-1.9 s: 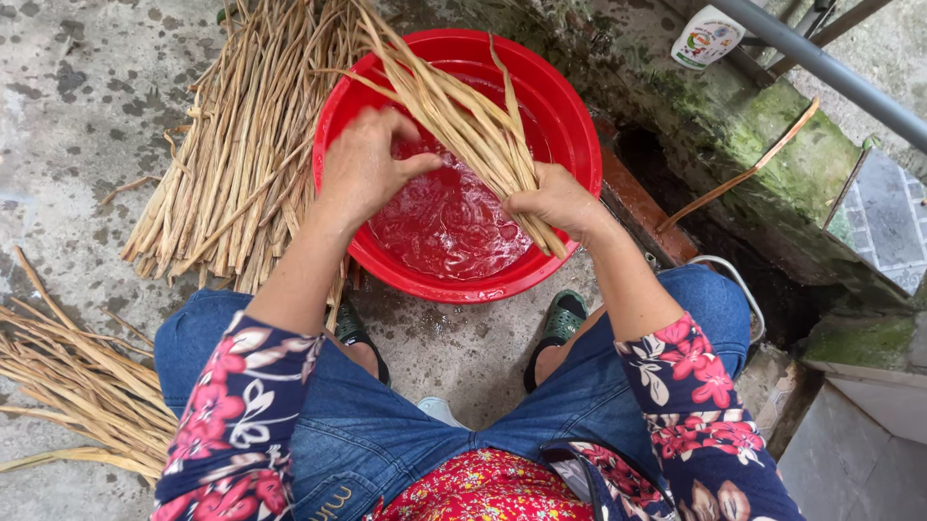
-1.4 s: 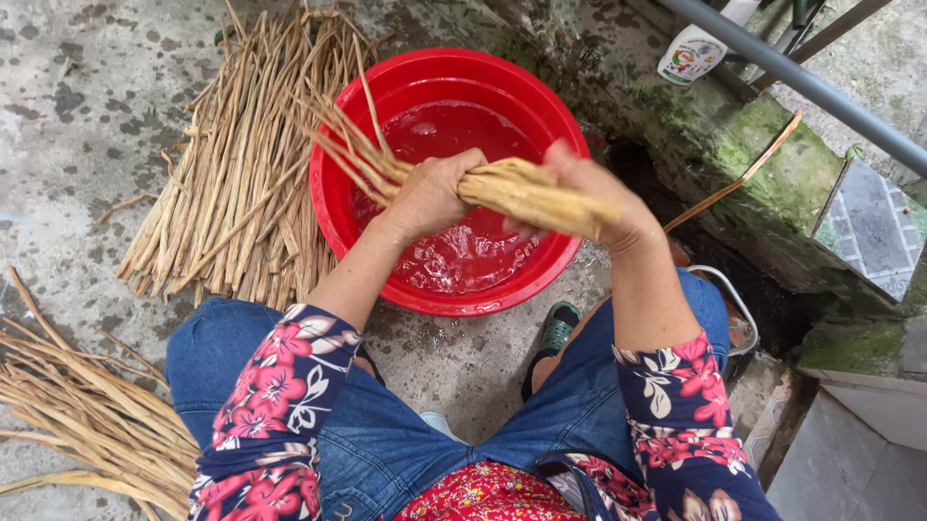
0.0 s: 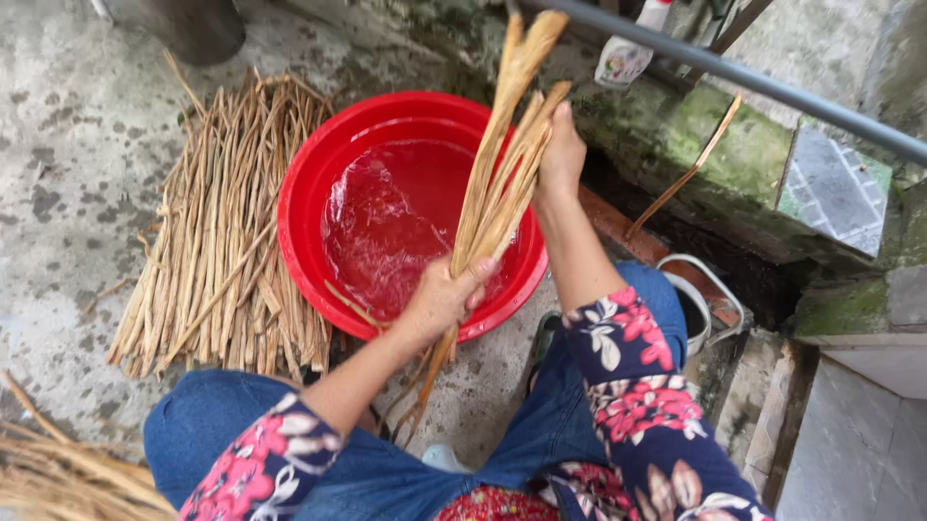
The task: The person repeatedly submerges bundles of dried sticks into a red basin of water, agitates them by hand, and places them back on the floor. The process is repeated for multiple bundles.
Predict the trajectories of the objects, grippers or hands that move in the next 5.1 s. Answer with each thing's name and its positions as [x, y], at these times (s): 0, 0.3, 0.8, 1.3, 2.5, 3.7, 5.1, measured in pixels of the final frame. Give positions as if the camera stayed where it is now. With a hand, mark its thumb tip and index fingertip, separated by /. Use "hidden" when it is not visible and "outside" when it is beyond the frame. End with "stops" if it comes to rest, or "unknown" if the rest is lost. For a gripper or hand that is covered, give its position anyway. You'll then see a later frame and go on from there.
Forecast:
bundle of dried tan stalks: [478, 239] [447, 207] [468, 229] [480, 237] [494, 208] [397, 203] [420, 210]
left hand: [490, 260]/[489, 274] [457, 218]/[453, 255] [463, 255]/[475, 262] [482, 264]/[487, 288] [500, 228]/[508, 242] [392, 226]/[379, 221] [460, 233]/[456, 248]
right hand: [568, 104]/[538, 122] [443, 176]/[463, 137] [555, 114]/[502, 117] [524, 119]/[504, 129] [578, 98]/[529, 98] [469, 276]/[466, 290] [423, 272]/[424, 286]

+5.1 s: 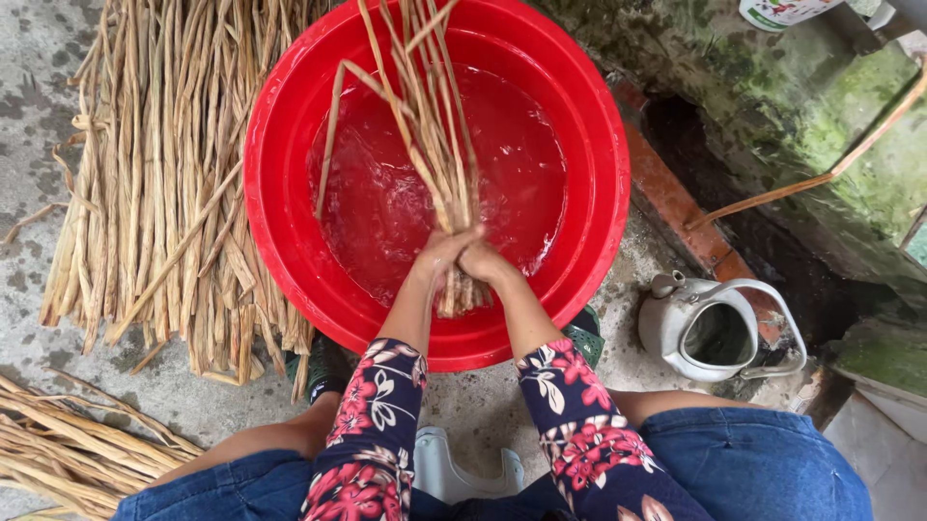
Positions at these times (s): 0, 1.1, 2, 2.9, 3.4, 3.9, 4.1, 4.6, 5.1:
bundle of dried tan stalks: [442, 166] [450, 124] [416, 191] [270, 22] outside outside [26, 494] stops
left hand: [494, 221]/[482, 226] [403, 183]/[389, 161] [336, 148]/[323, 118] [243, 161]/[132, 103] outside outside [140, 499]/outside [128, 477]/outside [196, 267]/[126, 235]
right hand: [436, 246]/[434, 259] [540, 154]/[521, 162] [492, 218]/[490, 214] [592, 221]/[588, 184] [601, 175]/[589, 146] [564, 138]/[567, 103] [567, 152]/[570, 107] [602, 184]/[580, 148] [626, 230]/[614, 190]

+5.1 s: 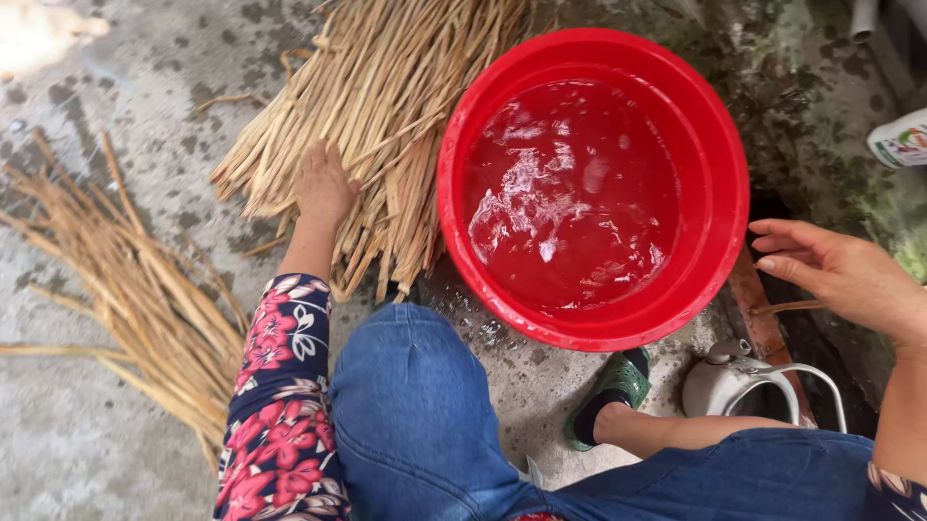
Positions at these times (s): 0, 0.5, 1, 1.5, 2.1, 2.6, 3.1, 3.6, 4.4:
bundle of dried tan stalks: hidden [363, 95] [324, 69] [554, 9] [557, 141] [552, 154] [617, 161] [625, 230] [633, 214]
left hand: [363, 181]/[330, 133] [381, 180]/[346, 159] [327, 155]/[319, 118] [590, 57]/outside [575, 219]/[536, 200] [539, 213]/[555, 229] [600, 264]/[588, 255] [571, 259]/[574, 244] [572, 271]/[567, 254]
right hand: [766, 260]/[759, 229] [773, 261]/[765, 230] [776, 267]/[767, 234] [803, 303]/[795, 261] [674, 291]/[665, 262] [555, 204]/[544, 210] [614, 187]/[594, 186] [730, 179]/[714, 177] [664, 171]/[677, 152]

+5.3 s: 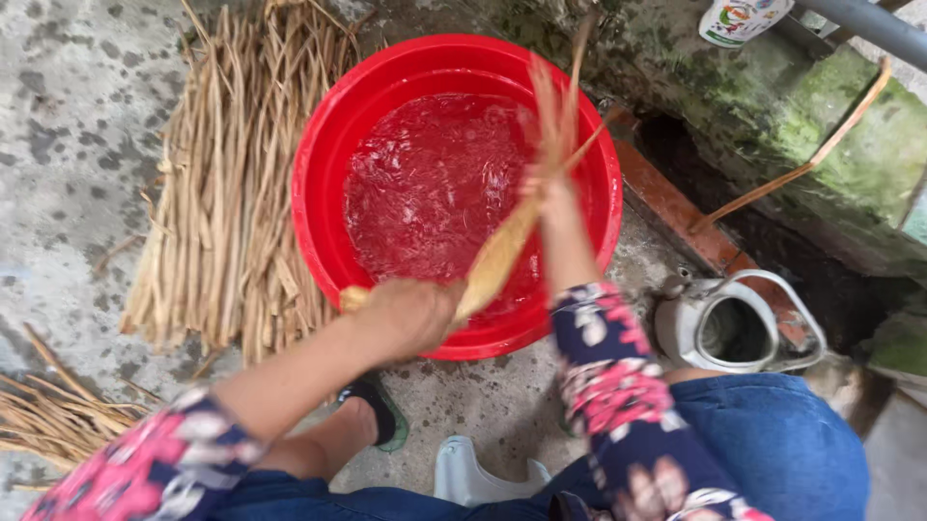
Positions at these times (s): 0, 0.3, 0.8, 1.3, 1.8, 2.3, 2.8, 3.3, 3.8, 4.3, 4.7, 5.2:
bundle of dried tan stalks: [507, 243] [433, 174] [487, 241] [419, 180] [462, 254] [419, 209] [384, 120] [428, 187] [471, 227] [422, 152] [340, 130] [386, 123]
left hand: [461, 316]/[449, 288] [366, 252]/[370, 200] [419, 309]/[450, 258] [381, 245]/[370, 225] [400, 296]/[401, 268] [397, 291]/[395, 249] [379, 201]/[369, 170] [434, 261]/[423, 259] [472, 245]/[462, 257] [419, 94]/[429, 110] [293, 27]/[309, 42] [363, 39]/[375, 38]
right hand: [546, 149]/[533, 160] [629, 145]/[571, 135] [520, 169]/[519, 165] [439, 180]/[411, 176] [562, 157]/[541, 159] [411, 211]/[409, 215] [531, 189]/[525, 200] [486, 209]/[497, 218] [475, 242]/[484, 237] [394, 179]/[394, 171] [407, 218]/[411, 210] [409, 172]/[410, 142]

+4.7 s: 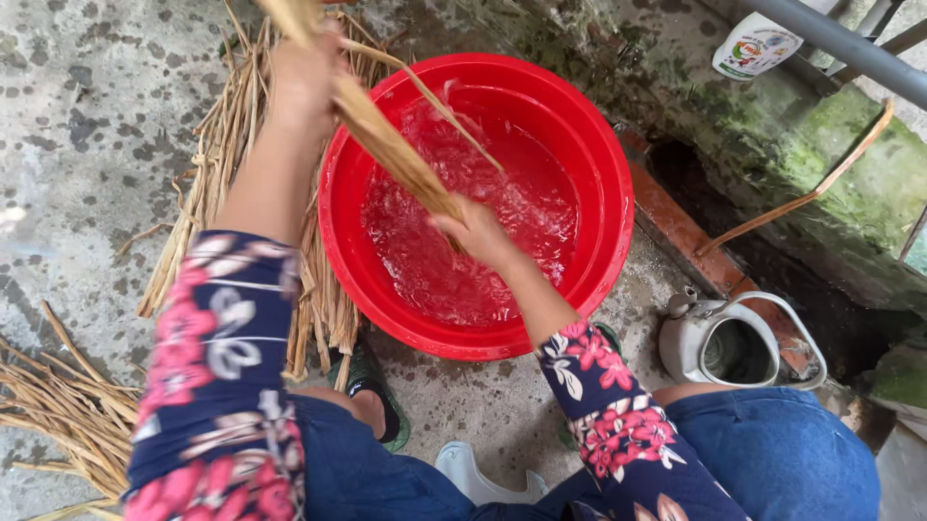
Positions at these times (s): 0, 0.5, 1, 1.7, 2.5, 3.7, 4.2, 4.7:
bundle of dried tan stalks: [374, 130] [417, 127] [352, 88] [389, 238] [395, 244] [379, 228] [416, 174] [421, 204]
left hand: [343, 33]/[355, 47] [404, 48]/[414, 49] [369, 56]/[358, 40] [396, 217]/[408, 217] [393, 219]/[392, 202] [405, 204]/[412, 199] [422, 111]/[414, 103] [433, 222]/[393, 243]
right hand: [428, 218]/[432, 212] [435, 175]/[436, 148] [485, 180]/[442, 191] [477, 189]/[463, 183] [500, 192]/[450, 187] [566, 182]/[558, 183] [516, 184]/[507, 174] [471, 228]/[484, 211]

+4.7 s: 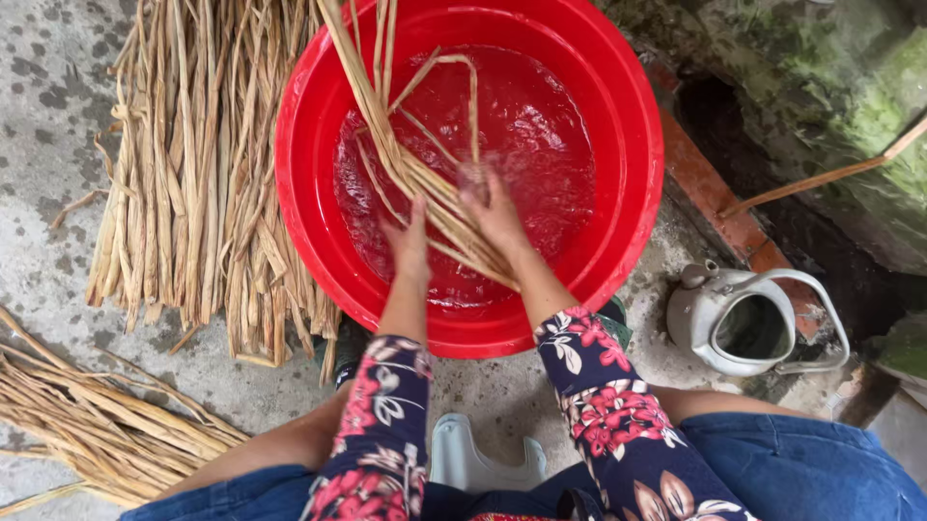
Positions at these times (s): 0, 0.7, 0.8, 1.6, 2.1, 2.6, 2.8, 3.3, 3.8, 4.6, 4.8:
bundle of dried tan stalks: [406, 166] [401, 162] [410, 157] [445, 132] [451, 152] [452, 149] [450, 153] [493, 131] [464, 189] [501, 134] [490, 112]
left hand: [421, 192]/[374, 212] [425, 171]/[414, 179] [422, 164]/[407, 162] [457, 176]/[452, 169] [455, 194]/[443, 195] [441, 177]/[459, 196] [451, 175]/[474, 199] [412, 187]/[407, 202] [465, 212]/[463, 211] [325, 109]/[325, 115] [401, 156]/[397, 157]
right hand: [466, 195]/[481, 171] [448, 214]/[443, 211] [469, 185]/[468, 193] [453, 202]/[457, 181] [469, 210]/[476, 203] [441, 231]/[452, 201] [431, 233]/[440, 208] [482, 210]/[484, 199] [466, 278]/[475, 275] [585, 207]/[576, 187] [528, 190]/[531, 180]

